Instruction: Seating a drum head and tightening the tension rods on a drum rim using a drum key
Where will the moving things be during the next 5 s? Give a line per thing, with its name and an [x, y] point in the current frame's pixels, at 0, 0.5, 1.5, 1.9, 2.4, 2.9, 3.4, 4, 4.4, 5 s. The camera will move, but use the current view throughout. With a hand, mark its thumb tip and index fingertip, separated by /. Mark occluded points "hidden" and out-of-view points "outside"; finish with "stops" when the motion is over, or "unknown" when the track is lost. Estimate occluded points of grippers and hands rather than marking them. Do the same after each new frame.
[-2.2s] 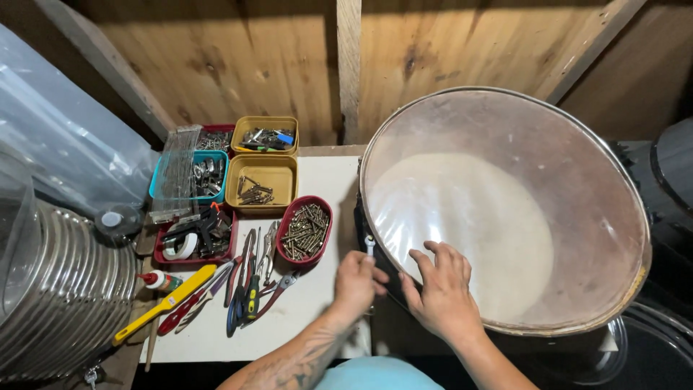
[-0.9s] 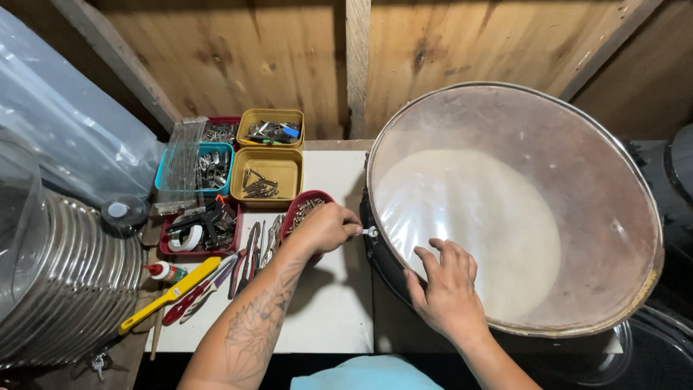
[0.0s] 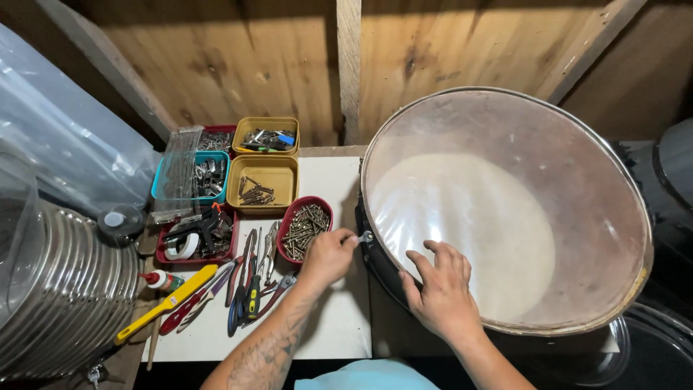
small silver wrench: [355, 241] [358, 229] [354, 245] [359, 232] [362, 270] [360, 251] [361, 231] [364, 245] [366, 247] [362, 229]
left hand: [356, 238]/[354, 237] [361, 223]/[363, 224] [358, 244]/[356, 242] [363, 227]/[362, 226] [369, 247]/[371, 253] [365, 247]/[365, 249] [364, 226]/[362, 226] [367, 245]/[364, 247] [371, 245]/[372, 248] [365, 224]/[364, 225]

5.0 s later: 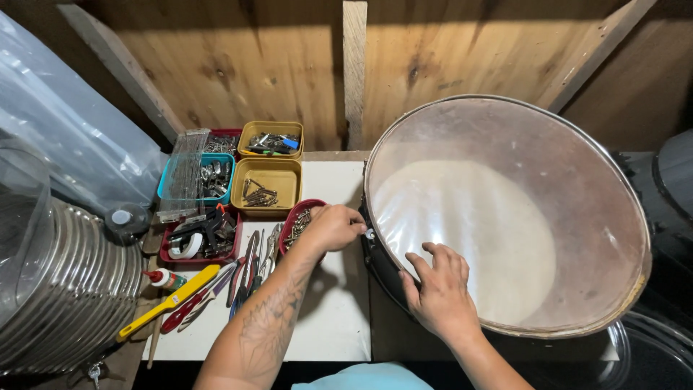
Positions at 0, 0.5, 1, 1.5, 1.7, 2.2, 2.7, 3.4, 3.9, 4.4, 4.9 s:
small silver wrench: [364, 231] [360, 238] [366, 248] [363, 230] [363, 230] [377, 277] [360, 231] [380, 272] [356, 235] [360, 235] [366, 244]
left hand: [367, 226]/[366, 227] [365, 238]/[360, 242] [370, 246]/[370, 248] [368, 225]/[367, 225] [366, 229]/[365, 226] [378, 248]/[379, 255] [365, 228]/[366, 228] [379, 244]/[377, 252] [363, 230]/[361, 229] [365, 233]/[358, 233] [369, 245]/[366, 244]

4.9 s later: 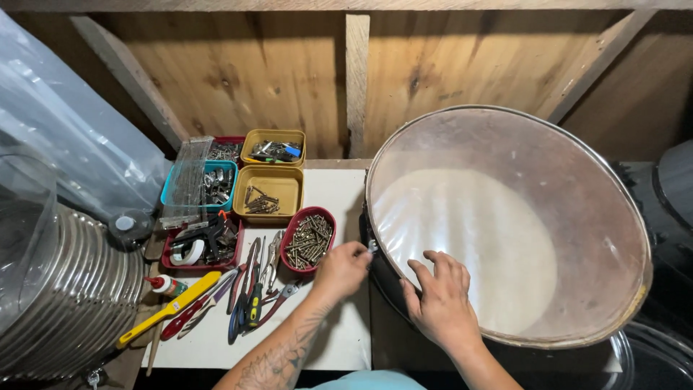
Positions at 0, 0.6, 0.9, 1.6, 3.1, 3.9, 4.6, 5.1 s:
small silver wrench: [367, 252] [364, 238] [365, 275] [361, 239] [362, 242] [360, 241] [352, 270] [364, 251]
left hand: [371, 253]/[368, 253] [368, 235]/[366, 234] [374, 251]/[372, 255] [364, 235]/[364, 237] [367, 239]/[362, 240] [368, 238]/[366, 238] [374, 249]/[368, 253] [371, 250]/[368, 248]

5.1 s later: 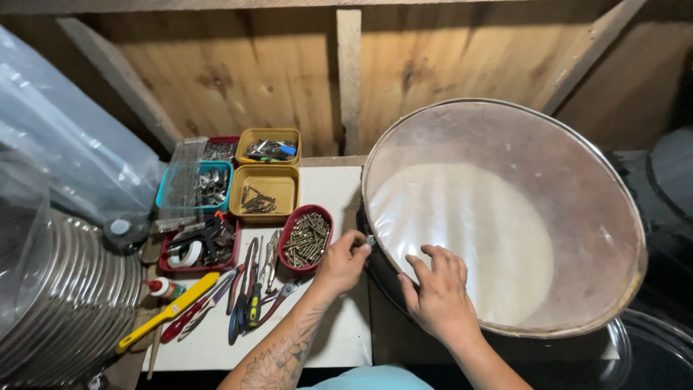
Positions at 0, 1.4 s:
small silver wrench: [361, 247] [368, 277]

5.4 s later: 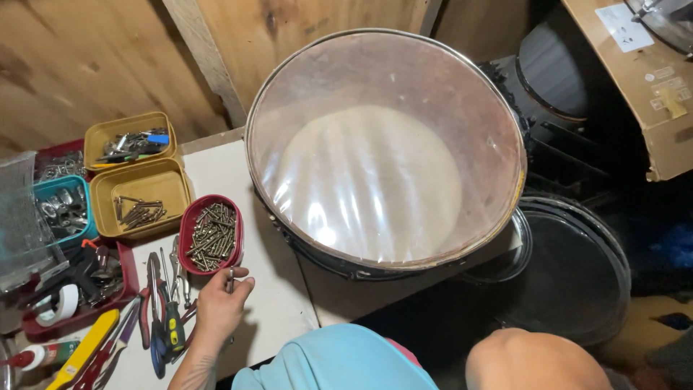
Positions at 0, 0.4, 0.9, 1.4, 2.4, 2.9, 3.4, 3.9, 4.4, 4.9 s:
small silver wrench: [231, 284] [240, 265] [253, 226] [263, 213] [263, 226] [263, 214] [259, 237] [260, 235] [259, 217] [264, 214]
left hand: [248, 280]/[246, 274] [247, 269]/[246, 257] [261, 228]/[263, 216] [261, 214]/[269, 208] [265, 226]/[267, 222] [261, 208]/[266, 206] [270, 224]/[267, 224] [266, 232]/[268, 226] [267, 214]/[268, 211] [270, 213]/[262, 208]
right hand: [355, 201]/[358, 210] [400, 306]/[403, 307] unknown

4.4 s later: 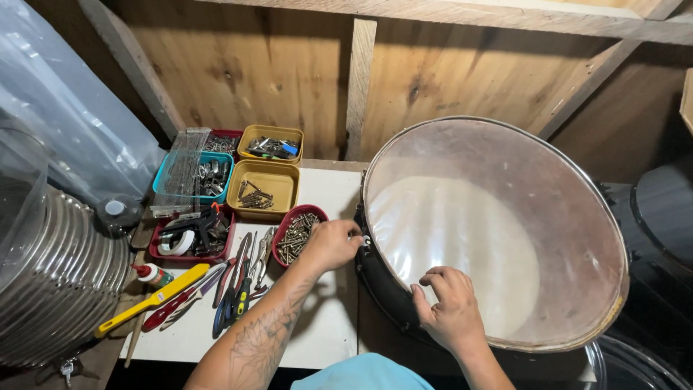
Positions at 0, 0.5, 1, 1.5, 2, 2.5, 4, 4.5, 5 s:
small silver wrench: [355, 238] [361, 237] [357, 286] hidden hidden hidden hidden hidden hidden
left hand: [364, 238]/[363, 236] [367, 238]/[360, 232] [371, 264]/[368, 259] [370, 243]/[367, 237] stops

